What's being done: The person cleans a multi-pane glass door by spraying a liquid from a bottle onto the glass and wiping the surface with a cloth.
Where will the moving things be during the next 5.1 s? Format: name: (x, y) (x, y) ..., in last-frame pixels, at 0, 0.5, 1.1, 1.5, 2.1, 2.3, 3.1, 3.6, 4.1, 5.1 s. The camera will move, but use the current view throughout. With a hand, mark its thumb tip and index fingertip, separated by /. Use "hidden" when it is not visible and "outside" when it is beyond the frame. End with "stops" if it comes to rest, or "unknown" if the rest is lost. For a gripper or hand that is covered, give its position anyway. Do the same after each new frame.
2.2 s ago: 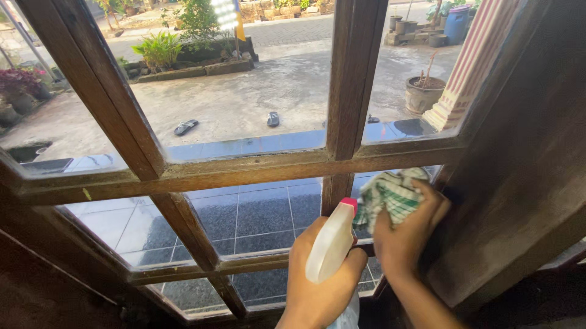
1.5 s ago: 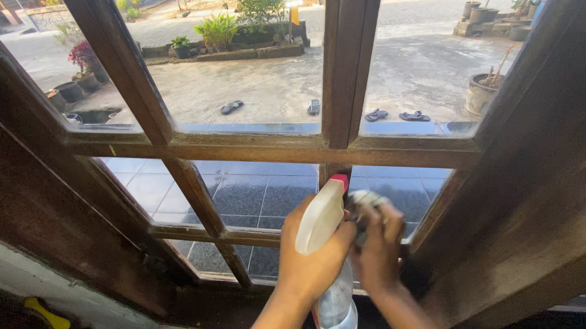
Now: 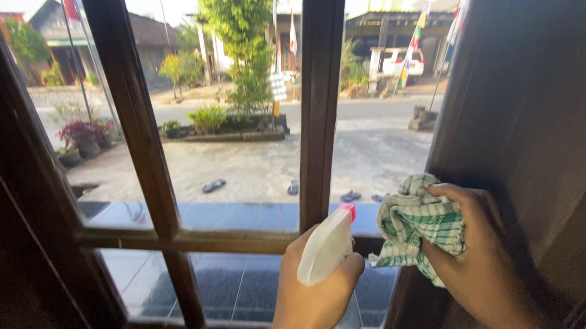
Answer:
clear spray bottle with pink nozzle: (331, 297) (329, 253) (316, 246) (320, 250) (322, 253) (328, 252) (343, 167) (343, 91) (329, 66) (362, 6)
green and white checkered cloth: (417, 228) (412, 177) (367, 149) (378, 163) (370, 178) (365, 217) (403, 83) outside outside outside
left hand: (355, 260)/(347, 225) (358, 208)/(347, 167) (344, 202)/(340, 173) (343, 205)/(337, 196) (345, 207)/(342, 207) (352, 203)/(347, 198) (403, 74)/(387, 68) outside/(392, 10) outside outside
right hand: (423, 242)/(437, 198) (416, 189)/(423, 134) (373, 177)/(369, 124) (383, 186)/(385, 139) (379, 202)/(371, 162) (376, 224)/(353, 206) (414, 106)/(398, 49) outside outside outside

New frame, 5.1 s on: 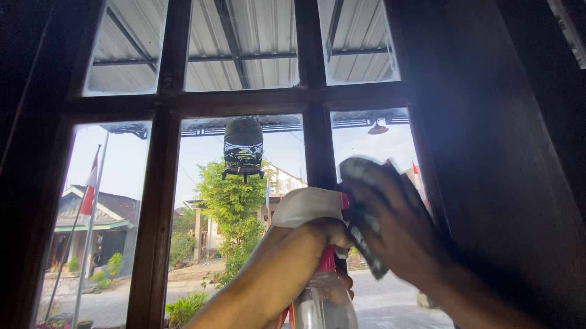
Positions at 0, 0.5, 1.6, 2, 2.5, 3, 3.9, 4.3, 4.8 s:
clear spray bottle with pink nozzle: (321, 292) (321, 283) (247, 215) (247, 205) (253, 211) (247, 221) (207, 210) (198, 207) (195, 205)
green and white checkered cloth: (368, 212) (382, 205) (371, 173) (369, 193) (354, 164) (339, 162) (331, 147) (329, 165) (287, 205)
left hand: (348, 237)/(348, 233) (352, 219)/(347, 212) (276, 139)/(286, 157) (275, 130)/(283, 156) (281, 143)/(291, 161) (267, 155)/(276, 166) (234, 138)/(244, 150) (221, 139)/(232, 161) (220, 130)/(233, 148)
right hand: (356, 225)/(351, 182) (377, 216)/(358, 175) (362, 181)/(356, 146) (355, 204)/(339, 169) (348, 182)/(338, 138) (332, 149)/(331, 100) (311, 143)/(327, 104) (308, 175)/(307, 147) (276, 224)/(259, 197)

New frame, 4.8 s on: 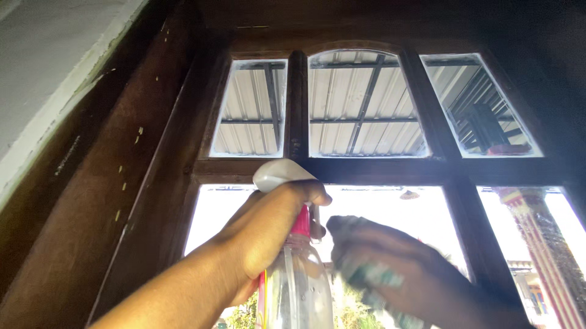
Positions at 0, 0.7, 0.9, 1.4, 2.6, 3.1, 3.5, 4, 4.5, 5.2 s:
clear spray bottle with pink nozzle: (293, 265) (328, 303) (334, 313) outside outside outside outside outside outside outside
green and white checkered cloth: (371, 270) (392, 235) (387, 262) outside outside outside outside outside outside outside
left hand: (325, 196)/(323, 210) (352, 225)/(354, 231) (354, 237)/(356, 240) (351, 293)/(351, 297) outside outside outside outside outside outside
right hand: (358, 288)/(341, 258) (380, 240)/(378, 210) (369, 304)/(357, 269) outside/(362, 287) outside/(390, 301) outside outside outside outside outside

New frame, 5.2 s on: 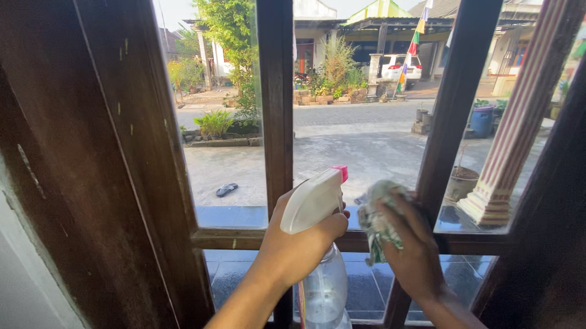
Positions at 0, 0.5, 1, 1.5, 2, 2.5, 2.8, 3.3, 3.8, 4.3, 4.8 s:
clear spray bottle with pink nozzle: (320, 259) (315, 266) (270, 275) (215, 272) (199, 266) (198, 273) (192, 274) (193, 256) (189, 255) (195, 243) (205, 211)
green and white checkered cloth: (383, 219) (370, 222) (318, 224) (283, 218) (277, 214) (262, 200) (250, 183) (259, 178) (265, 181) (272, 185) (283, 199)
left hand: (339, 220)/(339, 207) (334, 226)/(336, 213) (286, 232)/(288, 219) (231, 238)/(235, 219) (215, 238)/(221, 219) (211, 247)/(221, 219) (205, 246)/(219, 209) (207, 217)/(222, 196) (206, 216)/(219, 197) (213, 198)/(226, 176) (218, 162)/(231, 150)
right hand: (374, 237)/(368, 207) (367, 244)/(361, 213) (321, 246)/(315, 205) (290, 236)/(282, 193) (281, 232)/(279, 190) (268, 219)/(262, 179) (252, 205)/(240, 174) (266, 200)/(250, 170) (269, 201)/(254, 175) (287, 205)/(264, 180) (297, 208)/(273, 196)

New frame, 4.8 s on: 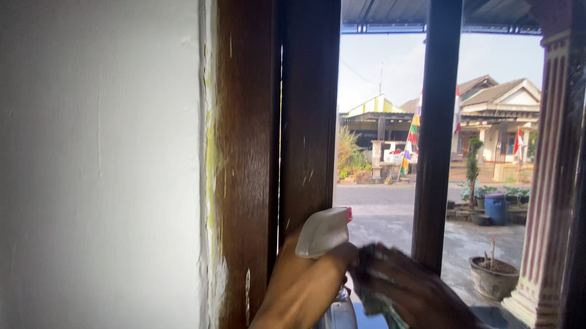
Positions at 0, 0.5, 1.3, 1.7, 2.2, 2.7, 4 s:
clear spray bottle with pink nozzle: (330, 300) (334, 268) (330, 232) (324, 217) (336, 184) (333, 155) (315, 60)
green and white checkered cloth: (371, 283) (368, 257) (382, 150) (389, 137) (398, 124) (413, 125) (396, 24)
left hand: (353, 248)/(345, 232) (359, 216)/(349, 200) (355, 182)/(341, 181) (355, 163)/(342, 161) (371, 124)/(360, 136) (367, 91)/(363, 84) outside/(339, 16)
right hand: (386, 295)/(361, 280) (387, 281)/(365, 263) (387, 173)/(376, 128) (394, 157)/(376, 119) (412, 135)/(387, 92) (422, 130)/(387, 86) (401, 16)/outside

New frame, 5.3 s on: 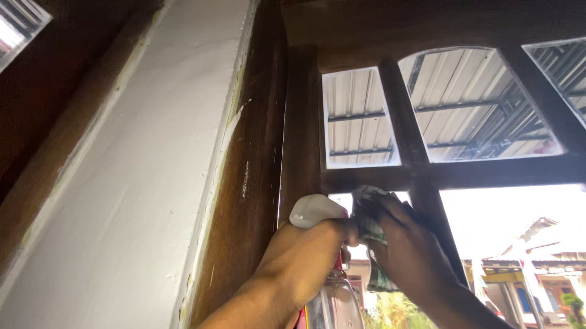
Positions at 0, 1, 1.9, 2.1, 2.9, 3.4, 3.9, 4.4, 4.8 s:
clear spray bottle with pink nozzle: (327, 288) outside outside outside hidden hidden hidden hidden hidden
green and white checkered cloth: (374, 233) outside outside outside hidden hidden hidden hidden hidden
left hand: (353, 231)/(351, 239) (422, 305)/(411, 279) outside outside unknown
right hand: (373, 248)/(366, 213) (484, 322)/(481, 284) outside outside unknown

